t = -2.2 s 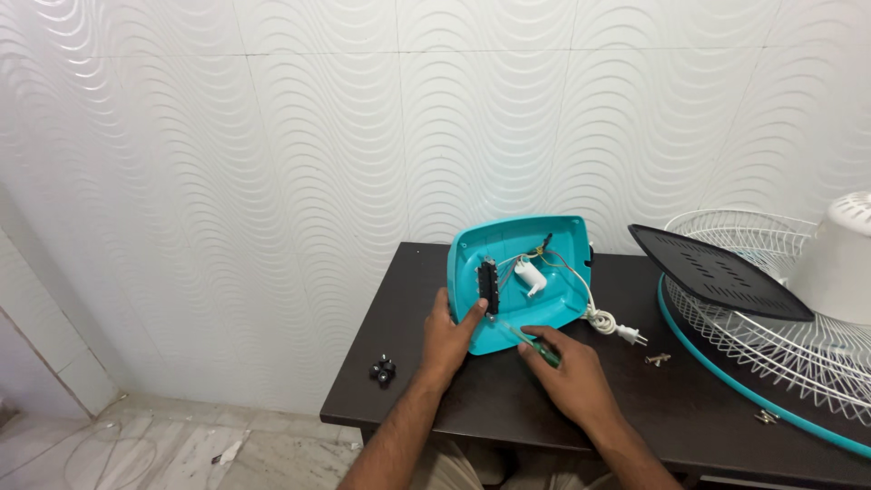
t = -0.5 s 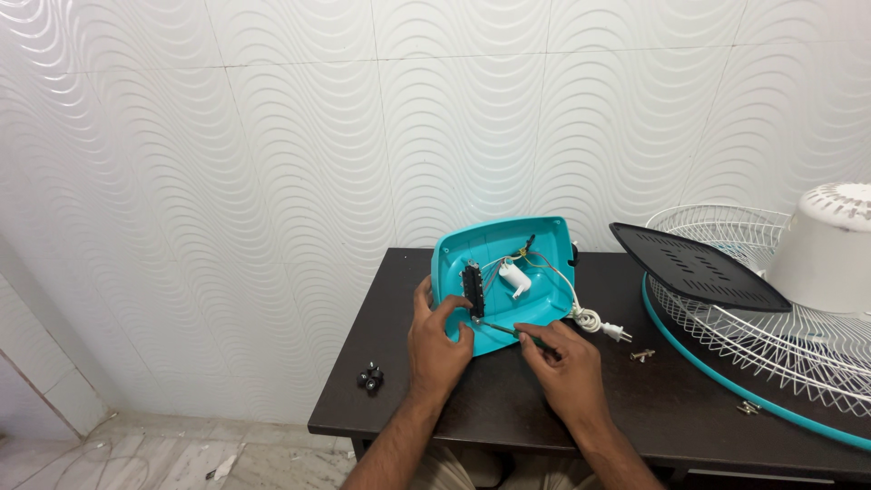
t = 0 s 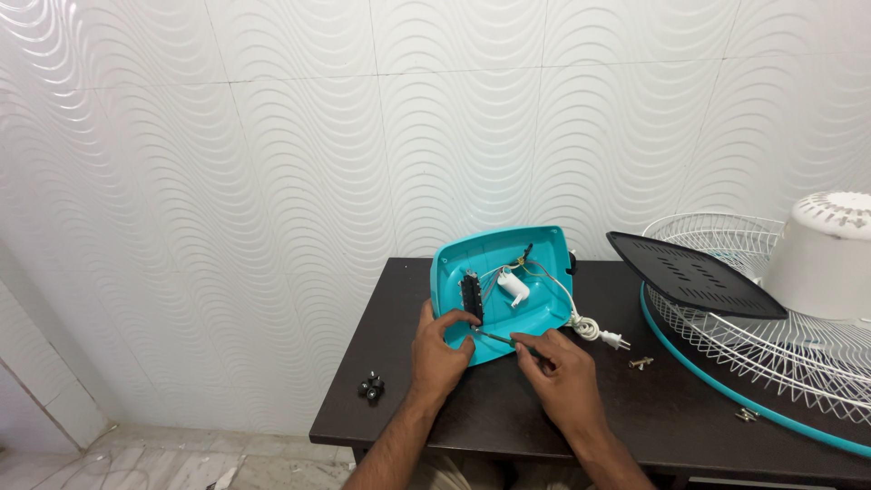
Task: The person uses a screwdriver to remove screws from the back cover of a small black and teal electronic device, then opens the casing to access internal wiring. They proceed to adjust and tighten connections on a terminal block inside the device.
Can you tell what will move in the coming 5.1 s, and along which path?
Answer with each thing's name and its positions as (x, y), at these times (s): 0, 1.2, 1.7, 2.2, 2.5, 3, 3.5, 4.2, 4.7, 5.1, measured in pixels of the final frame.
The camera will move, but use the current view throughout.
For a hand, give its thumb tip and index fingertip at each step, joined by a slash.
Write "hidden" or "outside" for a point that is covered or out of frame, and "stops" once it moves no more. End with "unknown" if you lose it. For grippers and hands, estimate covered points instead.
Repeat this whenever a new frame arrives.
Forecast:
green-handled screwdriver: (517, 346) (513, 353) (502, 343) (500, 344) (501, 345) (497, 343) (501, 348) (516, 340) (494, 334) (489, 329)
left hand: (470, 340)/(477, 322) (477, 335)/(477, 322) (468, 327)/(459, 314) (474, 333)/(466, 321) (474, 333)/(464, 319) (473, 335)/(462, 319) (474, 335)/(461, 319) (474, 335)/(461, 317) (462, 338)/(466, 315) (460, 334)/(463, 309)
right hand: (517, 352)/(512, 331) (505, 351)/(503, 338) (516, 360)/(500, 335) (504, 360)/(503, 329) (500, 347)/(498, 360) (520, 368)/(502, 329) (499, 357)/(496, 349) (511, 347)/(516, 335) (477, 335)/(495, 346) (480, 335)/(491, 336)

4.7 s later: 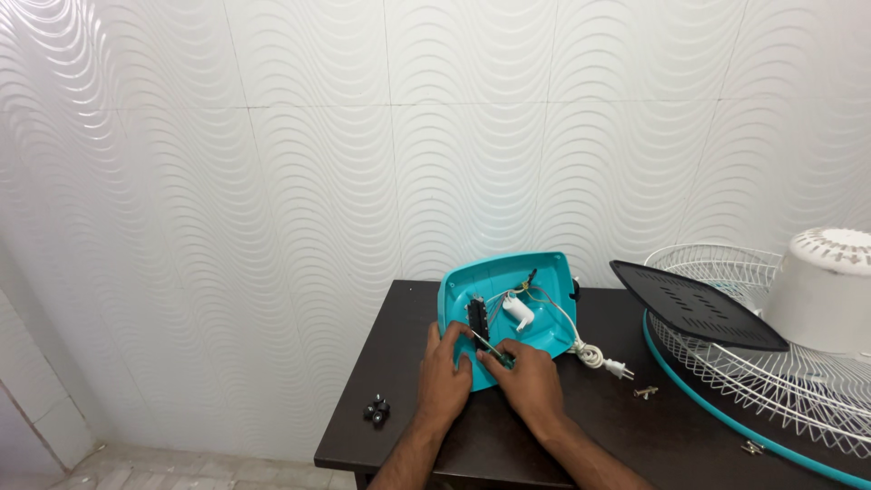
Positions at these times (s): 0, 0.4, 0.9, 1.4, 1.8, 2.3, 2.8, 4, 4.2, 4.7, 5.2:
green-handled screwdriver: (495, 353) (491, 348) (485, 357) (526, 356) (521, 371) (520, 373) (519, 372) (500, 361) (508, 364) (500, 359) (501, 359)
left hand: (464, 356)/(469, 334) (462, 352)/(466, 327) (456, 348)/(427, 298) (477, 337)/(418, 292) (480, 340)/(455, 318) stops
right hand: (479, 354)/(496, 365) (482, 354)/(492, 355) (487, 364)/(489, 353) (519, 362)/(522, 344) (515, 375)/(513, 361) (521, 371)/(514, 367) (520, 371)/(511, 366) (515, 385)/(495, 353) (504, 365)/(509, 357) (513, 381)/(504, 357) (522, 379)/(503, 360)

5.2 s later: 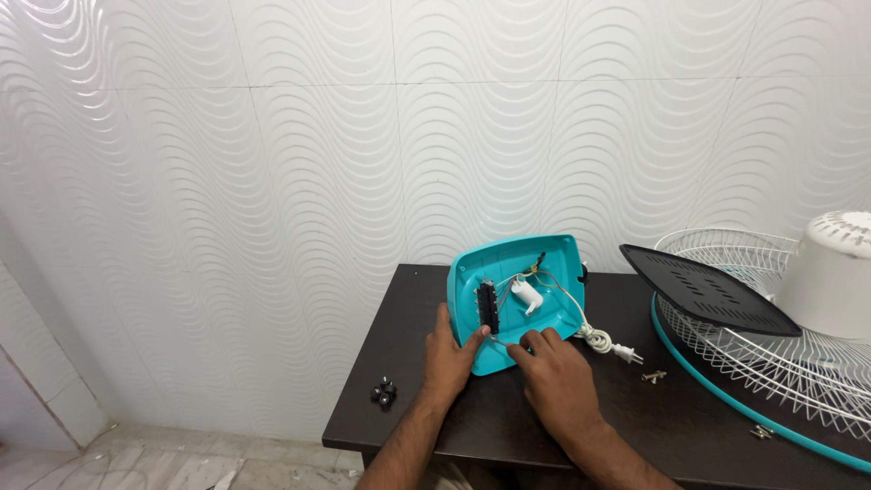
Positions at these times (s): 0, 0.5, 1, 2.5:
green-handled screwdriver: (510, 347) (530, 355) (505, 349) (506, 350)
right hand: (532, 367)/(512, 349) (510, 351)/(521, 350) (497, 351)/(499, 340) (497, 351)/(507, 334)

